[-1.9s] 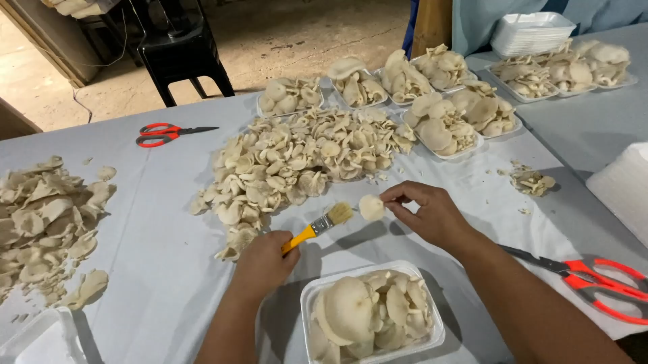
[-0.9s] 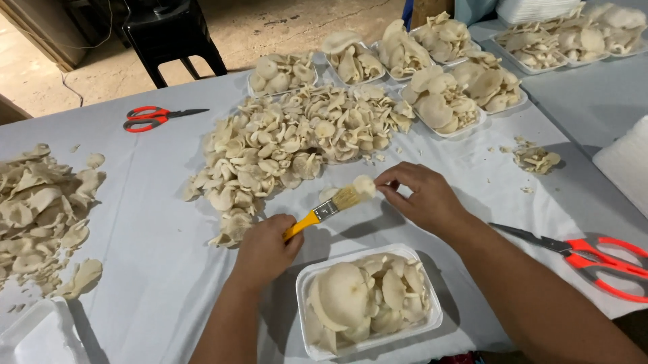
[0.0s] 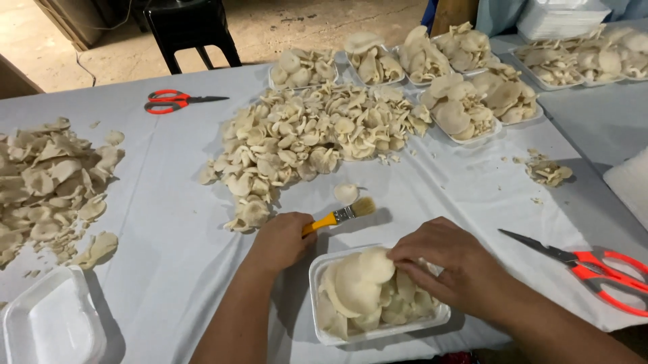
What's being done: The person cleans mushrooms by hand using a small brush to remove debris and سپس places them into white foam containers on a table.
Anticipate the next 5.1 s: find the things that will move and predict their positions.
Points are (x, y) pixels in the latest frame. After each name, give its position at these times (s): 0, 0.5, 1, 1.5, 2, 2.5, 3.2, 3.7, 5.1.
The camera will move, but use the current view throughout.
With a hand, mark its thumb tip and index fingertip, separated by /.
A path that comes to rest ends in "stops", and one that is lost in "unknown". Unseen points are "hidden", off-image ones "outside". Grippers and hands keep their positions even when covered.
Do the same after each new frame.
yellow-handled brush: (334, 217) (333, 220) (333, 220) (334, 221) (319, 206) (321, 206) (333, 211) (330, 210) (326, 210)
small oyster mushroom: (377, 266) (407, 260) (405, 269) stops
small oyster mushroom: (346, 193) (346, 193) (346, 193) (346, 193) (353, 190) (368, 200) (366, 202) (371, 201) (379, 187)
left hand: (313, 235)/(307, 237) (310, 236)/(304, 241) (312, 235)/(304, 240) (313, 238)/(310, 231) (303, 226)/(296, 231) (304, 223)/(297, 233) (313, 229)/(307, 230) (311, 230)/(305, 232) (307, 229)/(301, 232)
right hand: (397, 270)/(386, 257) (428, 266)/(421, 249) (425, 287)/(420, 265) (403, 203)/(396, 188) (359, 187)/(358, 182) (384, 196)/(378, 191) (380, 195)/(373, 191) (387, 197)/(379, 195) (397, 189)/(387, 184)

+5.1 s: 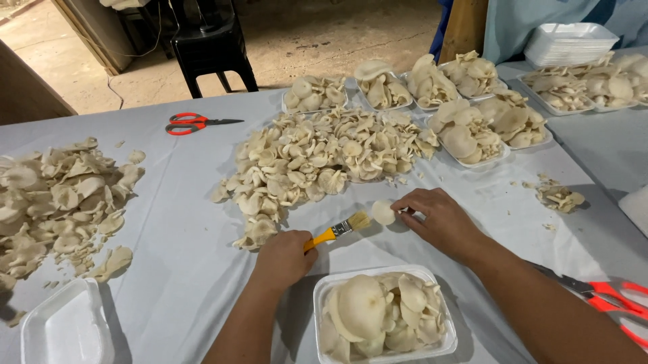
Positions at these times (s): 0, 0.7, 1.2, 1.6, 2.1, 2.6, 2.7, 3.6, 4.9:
yellow-handled brush: (332, 233) (340, 232) (329, 229) (328, 228) (328, 230) (328, 229) (327, 230) (329, 230) (236, 295)
small oyster mushroom: (384, 211) (379, 215) (387, 212) (390, 243) (382, 273) (376, 284) (376, 284) (368, 296) hidden
left hand: (313, 251)/(307, 254) (319, 251)/(313, 252) (307, 248)/(301, 252) (307, 248)/(302, 252) (306, 251)/(304, 250) (308, 248)/(304, 251) (308, 249)/(303, 251) (309, 248)/(303, 253) (268, 283)/(273, 303)
right hand: (402, 214)/(393, 208) (398, 216)/(391, 211) (407, 215)/(402, 210) (413, 251)/(405, 245) (401, 283)/(396, 280) (394, 300)/(385, 292) (393, 298)/(381, 287) (389, 315)/(375, 299) (458, 345)/(443, 306)

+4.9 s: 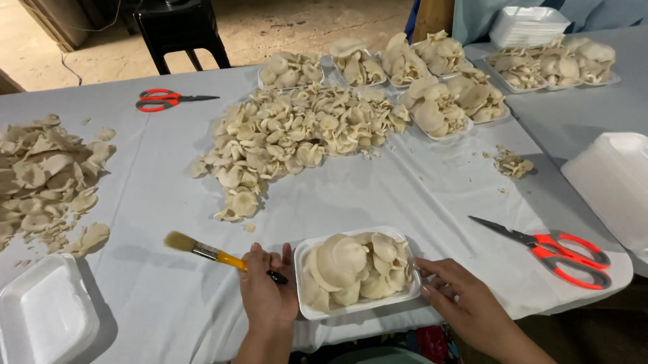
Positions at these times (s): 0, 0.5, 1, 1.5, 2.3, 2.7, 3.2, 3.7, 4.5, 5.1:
yellow-handled brush: (223, 257) (227, 255) (228, 250) (228, 246) (230, 243) (234, 241) (227, 242) (241, 240) (256, 243) (273, 243)
foam tray filled with mushrooms: (357, 271) (356, 269) (356, 265) (355, 263) (359, 261) (363, 261) (383, 235) (439, 180) (485, 166) (469, 169)
left hand: (253, 246)/(258, 264) (261, 244)/(265, 268) (265, 240)/(267, 264) (265, 237)/(264, 265) (268, 235)/(265, 261) (274, 235)/(269, 263) (266, 236)/(264, 262) (273, 248)/(276, 261) (285, 247)/(277, 273) (286, 251)/(265, 274)
right hand: (426, 291)/(414, 260) (421, 279)/(413, 255) (416, 277)/(411, 250) (412, 276)/(406, 248) (415, 265)/(411, 232) (418, 266)/(411, 245) (436, 248)/(429, 224) (477, 214)/(477, 197) (505, 207)/(512, 184) (487, 203)/(493, 187)

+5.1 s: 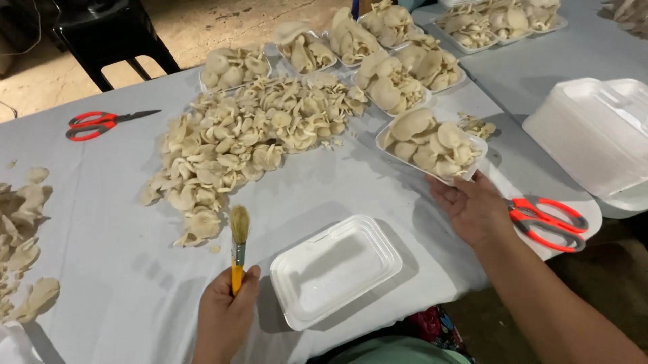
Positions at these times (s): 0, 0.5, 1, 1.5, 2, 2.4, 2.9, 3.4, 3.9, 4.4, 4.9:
yellow-handled brush: (238, 265) (269, 196) (313, 180) (308, 185) (266, 212) (265, 212) (264, 212) (344, 169) (524, 204) (510, 224) (538, 296)
foam tray filled with mushrooms: (431, 146) (424, 145) (413, 148) (407, 151) stops
empty white foam tray: (336, 271) (336, 271) (336, 271) (336, 271) (328, 277) (323, 281) (323, 281) (323, 281) (317, 283) (287, 266) (287, 271)
red-handled scissors: (521, 211) (521, 211) (521, 211) (521, 211) (521, 211) (521, 211) (521, 211) (521, 211) (521, 211) (511, 229) (519, 295)
left hand: (254, 270)/(234, 300) (272, 214)/(266, 229) (308, 201)/(299, 212) (298, 206)/(294, 213) (259, 228)/(251, 247) (263, 225)/(246, 248) (260, 229)/(243, 248) (339, 194)/(339, 203) (284, 269)/(268, 279) (249, 272)/(249, 289) (519, 336)/(497, 323)
right hand: (453, 179)/(458, 160) (447, 178)/(460, 167) (427, 193)/(433, 175) (424, 218)/(423, 197) (360, 247)/(356, 214) (445, 166)/(445, 165) (458, 153)/(456, 152) (409, 202)/(376, 166) (505, 216)/(507, 192) (505, 241)/(499, 227) (503, 296)/(527, 284)

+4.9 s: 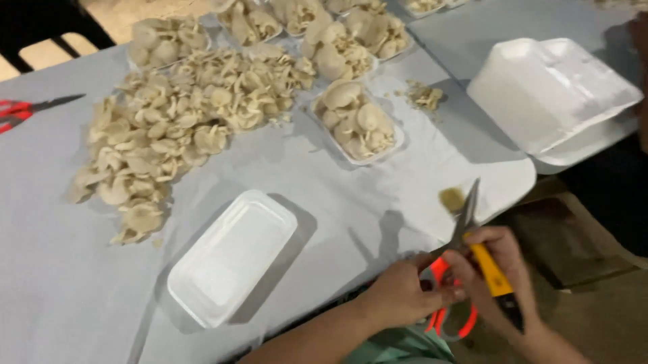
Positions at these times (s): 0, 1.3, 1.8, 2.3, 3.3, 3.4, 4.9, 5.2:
yellow-handled brush: (481, 253) (442, 243) (411, 214) (494, 212) (469, 130) (449, 143) (464, 134) (505, 150)
red-handled scissors: (455, 255) (374, 304) (365, 322) (368, 328) (371, 330) (372, 327) (368, 281) (424, 196)
left hand: (462, 293)/(445, 282) (380, 331)/(342, 338) (366, 335)/(335, 341) (337, 337)/(335, 350) (342, 341)/(343, 352) (345, 338)/(342, 350) (380, 287)/(344, 298) (424, 198)/(420, 211)
right hand: (451, 257)/(472, 243) (433, 257)/(430, 263) (424, 220)/(413, 229) (490, 220)/(476, 195) (457, 136)/(464, 129) (443, 147)/(445, 142) (455, 139)/(459, 130) (502, 151)/(507, 143)

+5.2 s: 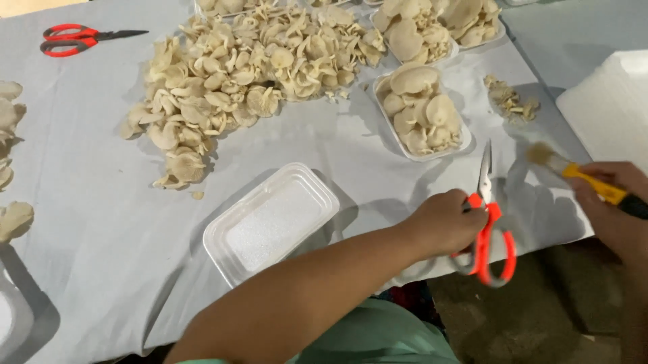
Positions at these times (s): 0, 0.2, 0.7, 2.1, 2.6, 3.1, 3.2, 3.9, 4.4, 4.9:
yellow-handled brush: (582, 177) (598, 181) (641, 192) hidden hidden (211, 306) (210, 277) (227, 161) (225, 166) (280, 177)
foam tray filled with mushrooms: (421, 112) (421, 112) (421, 112) (437, 115) (461, 115) stops
red-handled scissors: (485, 210) (511, 182) (537, 175) (518, 184) (518, 184) (518, 184) hidden hidden hidden hidden
left hand: (484, 212)/(473, 225) (514, 189)/(494, 175) (516, 208)/(514, 206) unknown

